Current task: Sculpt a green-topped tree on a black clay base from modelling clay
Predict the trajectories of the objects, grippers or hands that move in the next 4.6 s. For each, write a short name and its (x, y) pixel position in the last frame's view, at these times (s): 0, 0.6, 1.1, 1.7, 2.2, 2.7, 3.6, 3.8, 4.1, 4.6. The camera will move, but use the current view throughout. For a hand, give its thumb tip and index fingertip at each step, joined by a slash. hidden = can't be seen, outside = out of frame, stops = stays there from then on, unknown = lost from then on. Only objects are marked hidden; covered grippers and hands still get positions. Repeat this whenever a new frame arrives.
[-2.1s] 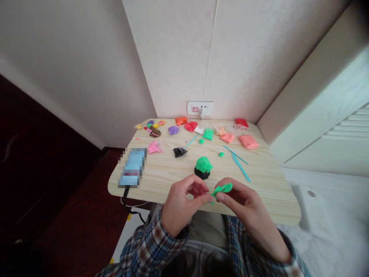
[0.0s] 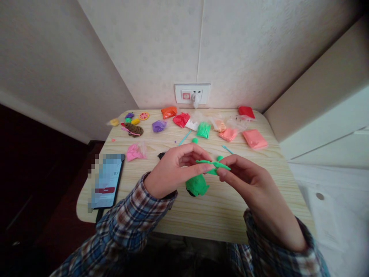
flat green clay strip: (213, 166) (213, 156) (212, 155) (206, 150) (209, 151) (246, 147) (213, 173) (210, 167) (210, 165) (210, 169)
left hand: (214, 167)/(212, 164) (220, 158)/(219, 158) (217, 150)/(214, 153) (206, 146)/(203, 148) (213, 145)/(210, 145) (197, 137)/(196, 137) (202, 158)/(206, 163) (209, 160)/(211, 162) (210, 158)/(207, 160) (211, 165)/(207, 164)
right hand: (214, 170)/(218, 173) (215, 160)/(223, 152) (211, 159)/(218, 166) (208, 160)/(212, 150) (209, 155)/(210, 147) (242, 147)/(251, 144) (214, 168)/(212, 158) (212, 164)/(212, 155) (211, 163)/(212, 156) (210, 169)/(211, 166)

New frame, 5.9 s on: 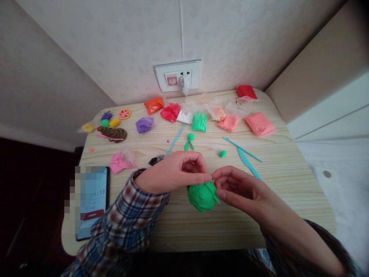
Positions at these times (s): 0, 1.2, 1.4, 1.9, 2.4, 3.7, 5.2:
flat green clay strip: (213, 190) (220, 182) (221, 178) (223, 169) (218, 173) (215, 189) (213, 194)
left hand: (221, 186)/(205, 179) (219, 170)/(215, 171) (222, 169)/(214, 173) (229, 174)/(221, 173) (227, 172)/(215, 174) (217, 177)/(205, 179) (214, 183)/(206, 176)
right hand: (210, 188)/(211, 184) (215, 181)/(218, 188) (215, 181)/(215, 188) (214, 177)/(223, 190) (214, 175)/(219, 187) (213, 186)/(225, 208) (211, 191)/(217, 202)

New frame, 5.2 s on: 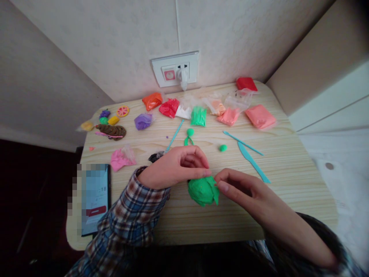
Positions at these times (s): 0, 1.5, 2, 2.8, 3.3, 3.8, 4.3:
green clay tree with black base: (202, 190) (202, 190) (202, 190) (202, 190) (202, 198) (203, 224) hidden
left hand: (214, 176)/(206, 170) (213, 175)/(210, 167) (212, 174)/(210, 168) (182, 171)/(184, 169) (164, 213)/(166, 205) (165, 214)/(163, 200) (174, 270)/(173, 221)
right hand: (211, 184)/(216, 196) (208, 192)/(212, 199) (204, 178)/(214, 194) (214, 181)/(207, 175) (199, 197)/(196, 184) unknown

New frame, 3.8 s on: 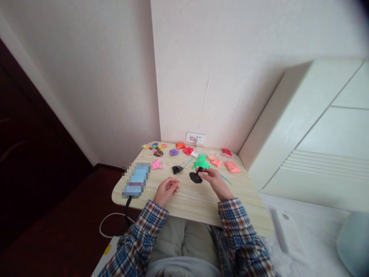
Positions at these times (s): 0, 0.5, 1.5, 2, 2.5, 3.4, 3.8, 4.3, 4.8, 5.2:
green clay tree with black base: (199, 175) (200, 165) (195, 178) (195, 178) (197, 179) (197, 179) (196, 177) stops
left hand: (180, 184)/(179, 183) (189, 176)/(189, 174) (192, 169)/(192, 169) (190, 169)/(192, 169) (191, 169)/(193, 169) (188, 171)/(189, 171) (178, 177)/(178, 177) (157, 139)/(156, 137) (184, 141)/(184, 140) unknown

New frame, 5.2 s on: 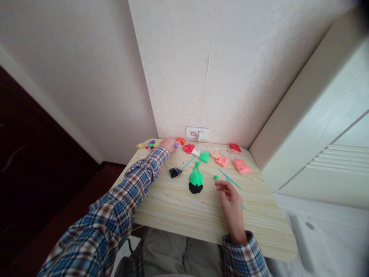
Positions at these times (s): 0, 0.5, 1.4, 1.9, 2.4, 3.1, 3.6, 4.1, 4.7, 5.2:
bag of purple clay: (168, 147) (159, 137) (168, 188) (164, 185) (163, 191) (165, 192) (153, 181) stops
bag of black clay: (175, 172) (175, 172) (175, 172) (175, 172) (175, 172) (175, 172) (175, 172) (177, 178) (191, 177) (195, 172)
right hand: (222, 192)/(217, 184) (213, 206)/(203, 200) (207, 193)/(202, 184) (215, 196)/(208, 191) (215, 200)/(205, 198) (186, 209)/(180, 206) (216, 199)/(209, 195) (214, 195)/(208, 192) (198, 186)/(199, 191) (202, 180)/(200, 179)

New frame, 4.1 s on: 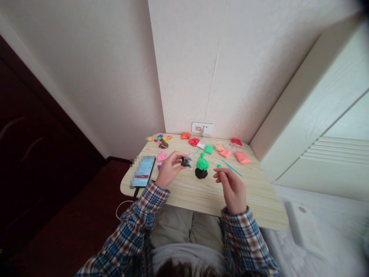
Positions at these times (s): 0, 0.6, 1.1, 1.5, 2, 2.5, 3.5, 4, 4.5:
bag of black clay: (186, 162) (200, 158) (203, 154) (205, 151) (208, 148) (209, 149) (214, 164) (210, 162) (214, 149)
left hand: (187, 164)/(187, 158) (199, 164)/(199, 157) (199, 160)/(200, 153) (199, 154)/(202, 152) (202, 152)/(204, 150) (203, 153)/(208, 144) (209, 166)/(208, 169) (207, 162)/(201, 168) (208, 154)/(208, 156)
right hand: (219, 172)/(213, 171) (206, 164)/(206, 168) (209, 159)/(208, 159) (209, 156)/(207, 157) (211, 150)/(212, 154) (214, 149)/(215, 155) (220, 160)/(218, 164) (216, 159)/(213, 163) (214, 132)/(220, 144)

